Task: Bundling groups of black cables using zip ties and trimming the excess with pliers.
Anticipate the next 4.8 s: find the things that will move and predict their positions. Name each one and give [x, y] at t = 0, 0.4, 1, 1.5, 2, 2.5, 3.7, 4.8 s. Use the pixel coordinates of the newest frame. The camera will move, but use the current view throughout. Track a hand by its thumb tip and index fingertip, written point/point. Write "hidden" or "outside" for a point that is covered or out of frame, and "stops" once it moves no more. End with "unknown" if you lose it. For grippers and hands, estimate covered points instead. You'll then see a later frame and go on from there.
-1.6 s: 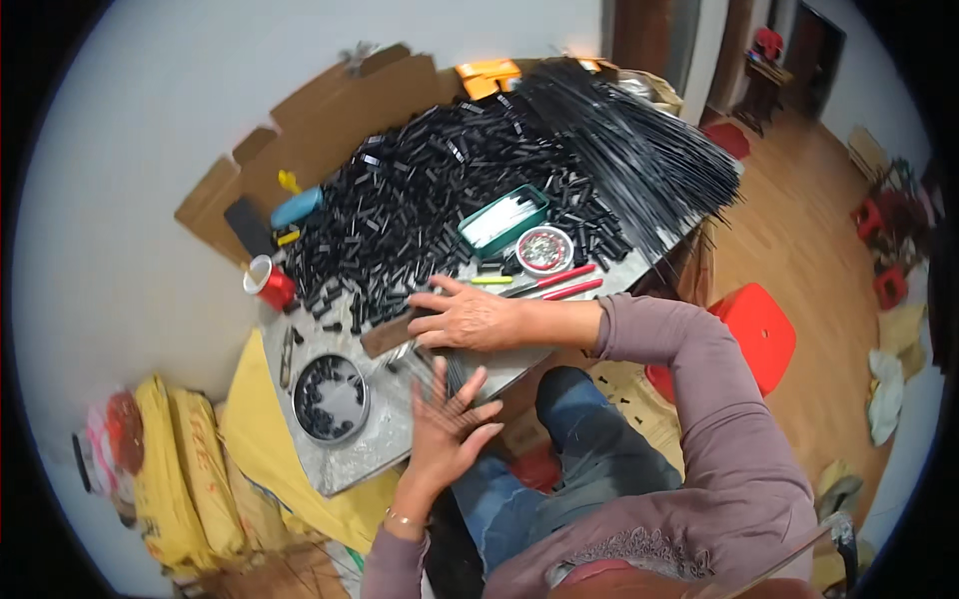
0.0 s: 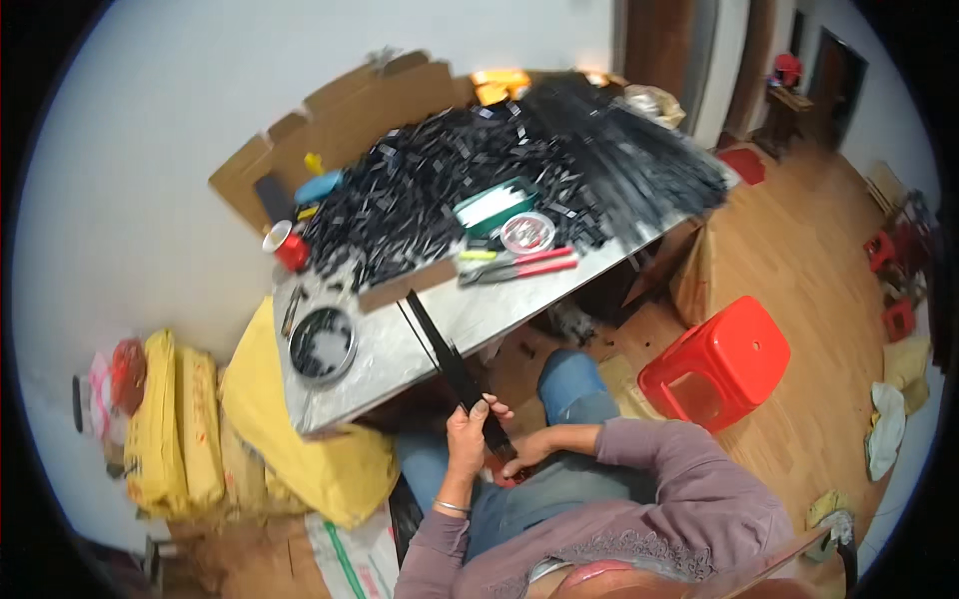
bundle of black ribs threaded on wire: [463, 383] [472, 408] [523, 435] [519, 429] [523, 430] [523, 418] [529, 408] [504, 435]
left hand: [482, 400]/[491, 401] [463, 384]/[473, 381] [507, 374]/[513, 368] [497, 376]/[505, 363] [509, 388]/[513, 366] [469, 173]/[467, 168] [403, 226]/[390, 222] [449, 370]/[455, 363]
right hand: [504, 477]/[494, 464] [533, 495]/[527, 488] [557, 302]/[506, 343] [525, 356]/[530, 360] [501, 410]/[484, 407] [495, 387]/[478, 396] [506, 380]/[486, 391] [484, 399]/[473, 402]

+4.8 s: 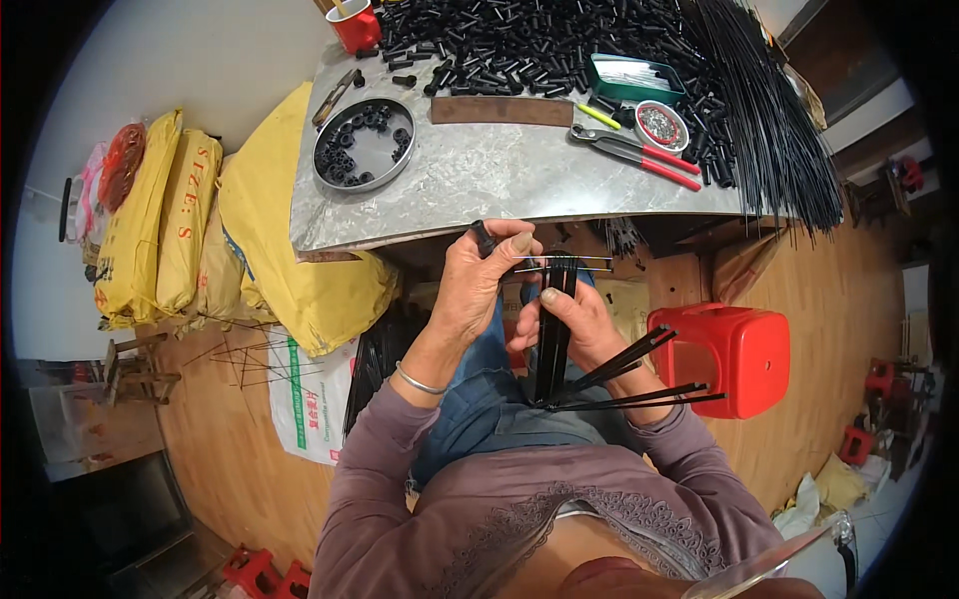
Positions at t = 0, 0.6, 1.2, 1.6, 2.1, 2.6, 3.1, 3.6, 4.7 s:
black plastic tubular runner: [482, 238] [485, 229] [482, 224] [484, 224] [485, 224] [477, 226] [477, 261] [488, 264] [492, 265]
left hand: [524, 238]/[529, 230] [523, 225]/[528, 215] [523, 225]/[521, 215] [526, 224]/[524, 214] [527, 225]/[522, 216] [517, 217]/[526, 217] [528, 268]/[525, 250] [524, 272]/[525, 250] [521, 262]/[526, 247]
right hand: [550, 290]/[529, 285] [551, 285]/[533, 279] [544, 283]/[529, 282] [542, 282]/[527, 282] [540, 281]/[529, 278] [541, 284]/[530, 266] [531, 300]/[527, 288] [527, 296]/[525, 319] [528, 302]/[518, 314]

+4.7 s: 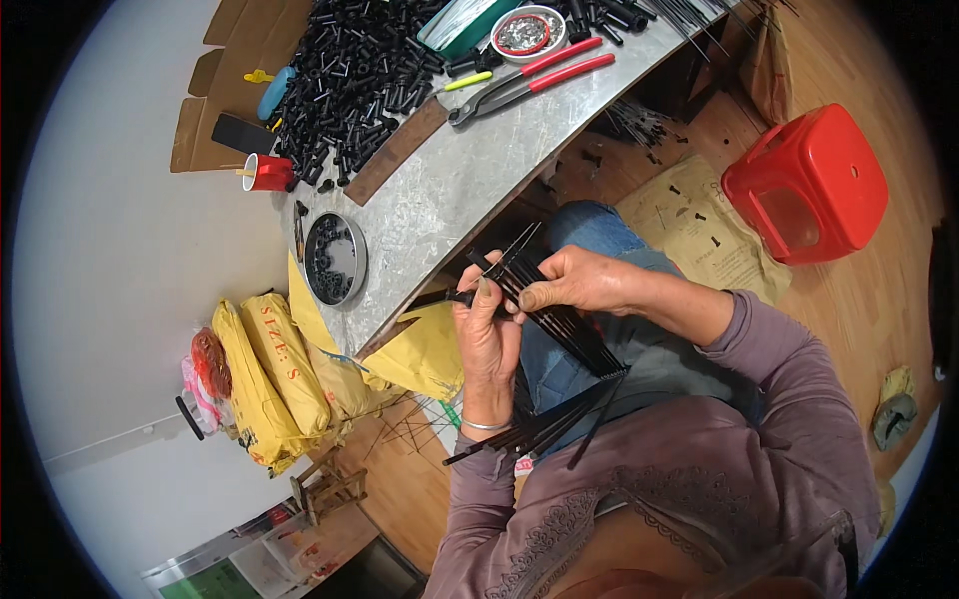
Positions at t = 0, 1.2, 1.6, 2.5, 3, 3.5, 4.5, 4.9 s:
black plastic tubular runner: [462, 297] [464, 303] [409, 250] [468, 232] [469, 234] [467, 235] [466, 242] [466, 248]
left hand: [481, 278]/[488, 255] [490, 271]/[486, 274] [409, 246]/[421, 216] [460, 246]/[481, 204] [457, 239]/[461, 195] [451, 241]/[458, 195] [450, 247]/[461, 214] [450, 256]/[462, 221]
right hand: [517, 303]/[526, 311] [517, 295]/[503, 269] [515, 287]/[511, 273] [517, 287]/[518, 281] [516, 287]/[517, 282] [515, 285]/[515, 277] [512, 287]/[506, 273] [511, 286]/[507, 276]

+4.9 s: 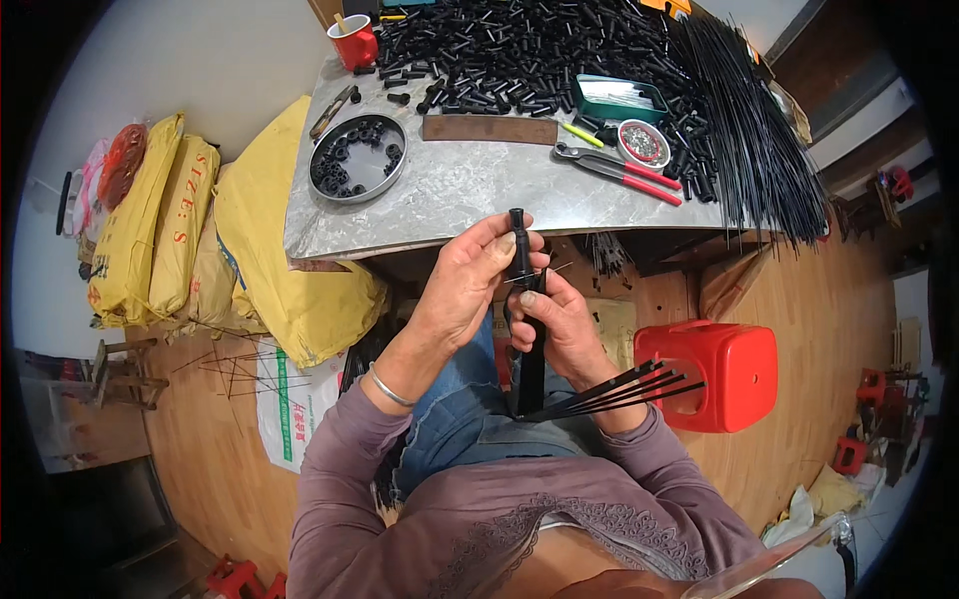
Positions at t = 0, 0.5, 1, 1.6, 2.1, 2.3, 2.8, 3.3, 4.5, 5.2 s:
bundle of black ribs threaded on wire: [530, 356] [540, 349] [539, 353] [543, 360] [549, 363] stops
black plastic tubular runner: [520, 241] [521, 241] [523, 246] [519, 247] [536, 251] [533, 251] [522, 244] [525, 256] [518, 261] [527, 247]
left hand: [511, 237]/[527, 221] [534, 287]/[528, 263] [532, 293]/[528, 262] [527, 295]/[524, 263] [540, 303]/[541, 270] [535, 300]/[537, 269] [524, 290]/[523, 258] [524, 303]/[524, 260] [521, 310]/[526, 266] [525, 295]/[522, 257]
right hand: [525, 294]/[520, 286] [528, 293]/[516, 284] [524, 307]/[528, 316] [529, 312]/[525, 318] [530, 315]/[532, 325] [532, 316]/[528, 325] [521, 319]/[556, 329] [537, 327]/[534, 330] [531, 331]/[528, 338] [531, 325]/[560, 341]

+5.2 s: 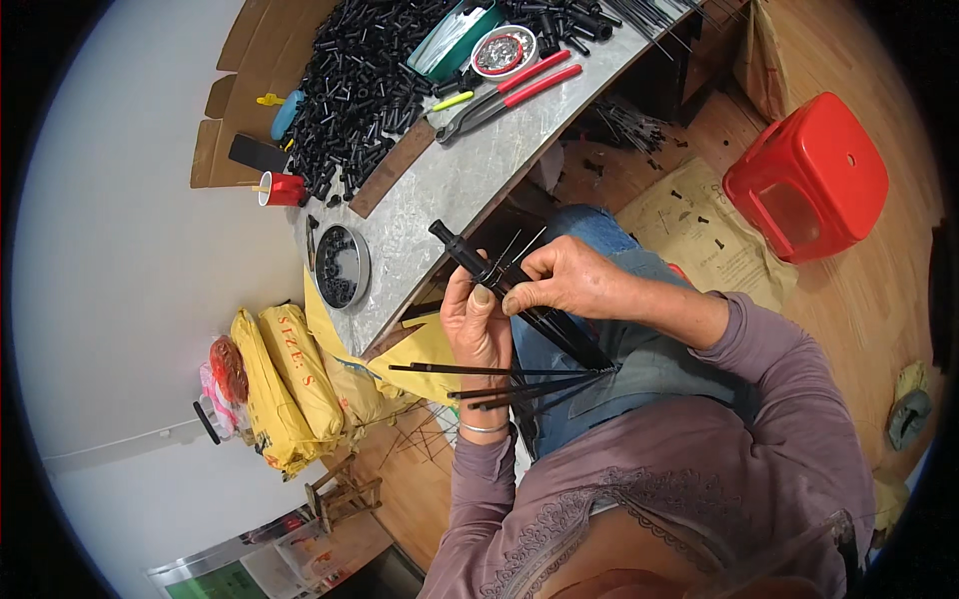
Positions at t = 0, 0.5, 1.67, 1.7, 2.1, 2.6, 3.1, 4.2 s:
bundle of black ribs threaded on wire: [559, 329] [564, 330] [552, 332] [552, 333] [549, 328] [543, 328] [545, 332] [526, 337]
black plastic tubular runner: [460, 250] [464, 250] [466, 277] [465, 276] [461, 263] stops
left hand: [482, 291]/[471, 255] [486, 293]/[473, 258] [503, 306]/[487, 268] [501, 305]/[486, 267] [494, 300]/[489, 265] [476, 286]/[487, 263] [469, 280]/[491, 257] [472, 289]/[480, 259]
right hand: [505, 312]/[560, 297] [510, 314]/[559, 297] [513, 313]/[496, 306] [514, 314]/[496, 306] [510, 299]/[497, 299] [508, 295]/[504, 298] [512, 296]/[509, 303] [498, 289]/[499, 298]

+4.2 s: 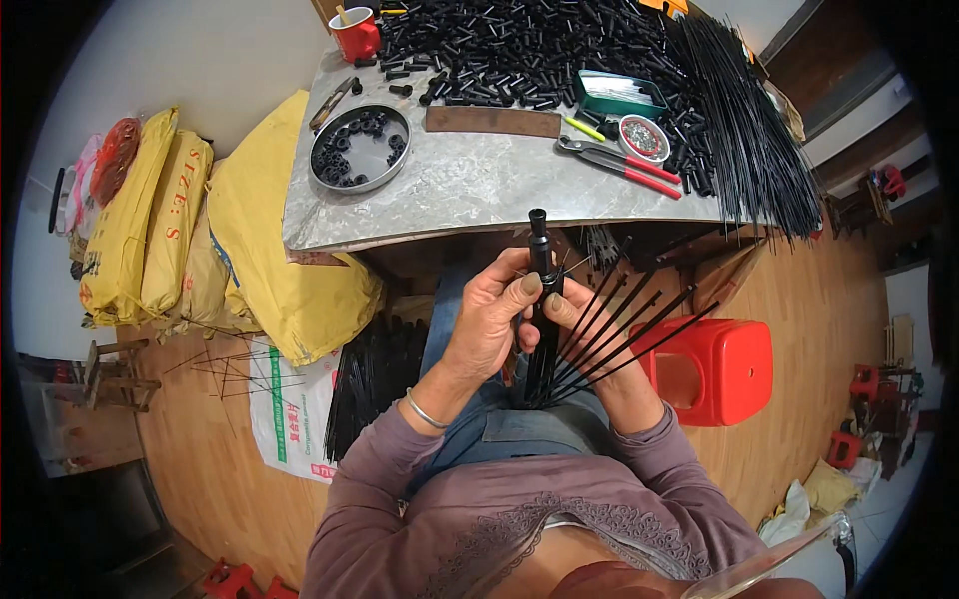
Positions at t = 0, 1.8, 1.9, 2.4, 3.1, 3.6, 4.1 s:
bundle of black ribs threaded on wire: [544, 347] [560, 357] [559, 356] [556, 310] [521, 318] [536, 333] [547, 349]
black plastic tubular runner: [541, 247] [549, 260] [545, 259] [559, 226] [524, 224] [537, 234] [534, 246]
left hand: [536, 277]/[546, 257] [544, 311]/[549, 278] [542, 310]/[551, 277] [592, 314]/[541, 233] [529, 264]/[524, 243] [542, 279]/[532, 260] [540, 289]/[532, 262]
right hand: [549, 292]/[532, 299] [549, 309]/[532, 311] [549, 306]/[533, 309] [550, 277]/[531, 259] [526, 288]/[540, 256] [530, 304]/[547, 301] [536, 307]/[547, 320]

